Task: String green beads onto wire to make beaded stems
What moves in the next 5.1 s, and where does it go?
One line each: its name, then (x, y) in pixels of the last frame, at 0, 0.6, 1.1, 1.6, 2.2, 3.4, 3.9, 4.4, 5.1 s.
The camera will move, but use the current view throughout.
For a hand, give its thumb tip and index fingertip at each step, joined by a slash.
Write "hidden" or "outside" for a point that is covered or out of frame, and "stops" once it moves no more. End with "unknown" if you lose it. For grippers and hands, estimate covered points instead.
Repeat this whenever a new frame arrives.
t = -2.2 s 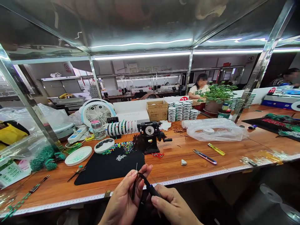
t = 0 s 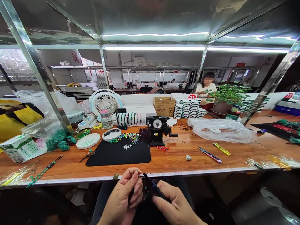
blue-handled pliers: (154, 187) (160, 191) (190, 174) (229, 144) (233, 149) stops
red and blue thread snips: (210, 154) (210, 154) (210, 154) (210, 154) (196, 143) (195, 140) (204, 148) stops
yellow lighter: (222, 149) (222, 149) (222, 149) (222, 149) (222, 149) (222, 149) (215, 139) (195, 138) (192, 139)
black stem with wire tip: (138, 176) (142, 177) (162, 161) (178, 148) (181, 144) (185, 143) (183, 142) (186, 142) (187, 141)
wire with green beads: hidden hidden hidden hidden (185, 165) (186, 162) (186, 161) stops
right hand: (155, 198)/(162, 208) (162, 202)/(173, 208) (196, 178)/(203, 189) (229, 143)/(233, 146) (200, 144)/(195, 147) (198, 138)/(193, 145) (216, 140)/(215, 139) (197, 132)/(189, 141) (193, 134)/(189, 140)

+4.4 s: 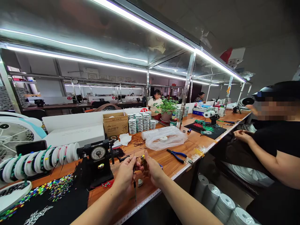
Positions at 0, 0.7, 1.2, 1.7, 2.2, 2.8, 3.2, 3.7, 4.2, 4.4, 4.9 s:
yellow lighter: (143, 161) (142, 161) (142, 161) (142, 162) (142, 161) (165, 154) (172, 162) stops
black stem with wire tip: (135, 170) (136, 168) (136, 168) (136, 169) (136, 168) (133, 170) (101, 217) outside outside outside outside
wire with green beads: (136, 197) (137, 193) (137, 193) (136, 193) (137, 192) (123, 211) outside outside outside outside outside
left hand: (139, 156)/(137, 161) (138, 156)/(138, 159) (137, 157)/(138, 160) (137, 157)/(138, 160) (138, 156)/(138, 160) (136, 165)/(135, 171) (108, 206)/(108, 215) outside outside outside outside
right hand: (145, 152)/(139, 165) (144, 155)/(140, 164) (144, 155)/(141, 164) (144, 155)/(141, 165) (144, 155)/(141, 164) (166, 154)/(165, 154) (127, 209)/outside outside outside outside outside

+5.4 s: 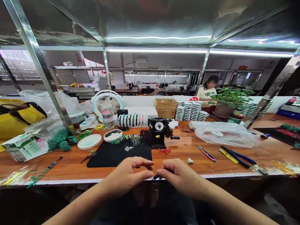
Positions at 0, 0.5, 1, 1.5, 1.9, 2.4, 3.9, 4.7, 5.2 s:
wire with green beads: (155, 177) (158, 174) (163, 163) (165, 161) (164, 161) (158, 175) (164, 173) (169, 170) (169, 179)
left hand: (149, 168)/(151, 164) (160, 179)/(161, 192) (160, 181)/(161, 192) (158, 182)/(160, 193) (158, 185)/(160, 192) (159, 183)/(153, 186) (158, 189)/(152, 190) (164, 187)/(158, 188) (172, 177)/(165, 179)
right hand: (158, 170)/(165, 182) (154, 165)/(162, 176) (160, 155)/(167, 167) (162, 151)/(168, 164) (161, 152)/(167, 165) (155, 164)/(163, 179) (165, 160)/(172, 172) (170, 155)/(174, 166) (166, 158)/(172, 171)

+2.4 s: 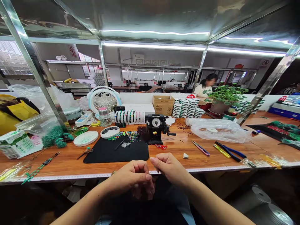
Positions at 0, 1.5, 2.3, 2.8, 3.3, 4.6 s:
wire with green beads: (154, 168) (159, 167) (164, 163) (164, 172) (164, 165) (159, 187)
left hand: (154, 176)/(149, 178) (153, 182)/(147, 182) (159, 180)/(153, 181) (167, 170)/(160, 172) (166, 174)/(163, 173) (164, 173)/(160, 180)
right hand: (150, 158)/(159, 172) (161, 154)/(168, 166) (165, 150)/(169, 161) (162, 153)/(167, 165) (164, 151)/(169, 163) (163, 152)/(169, 162)

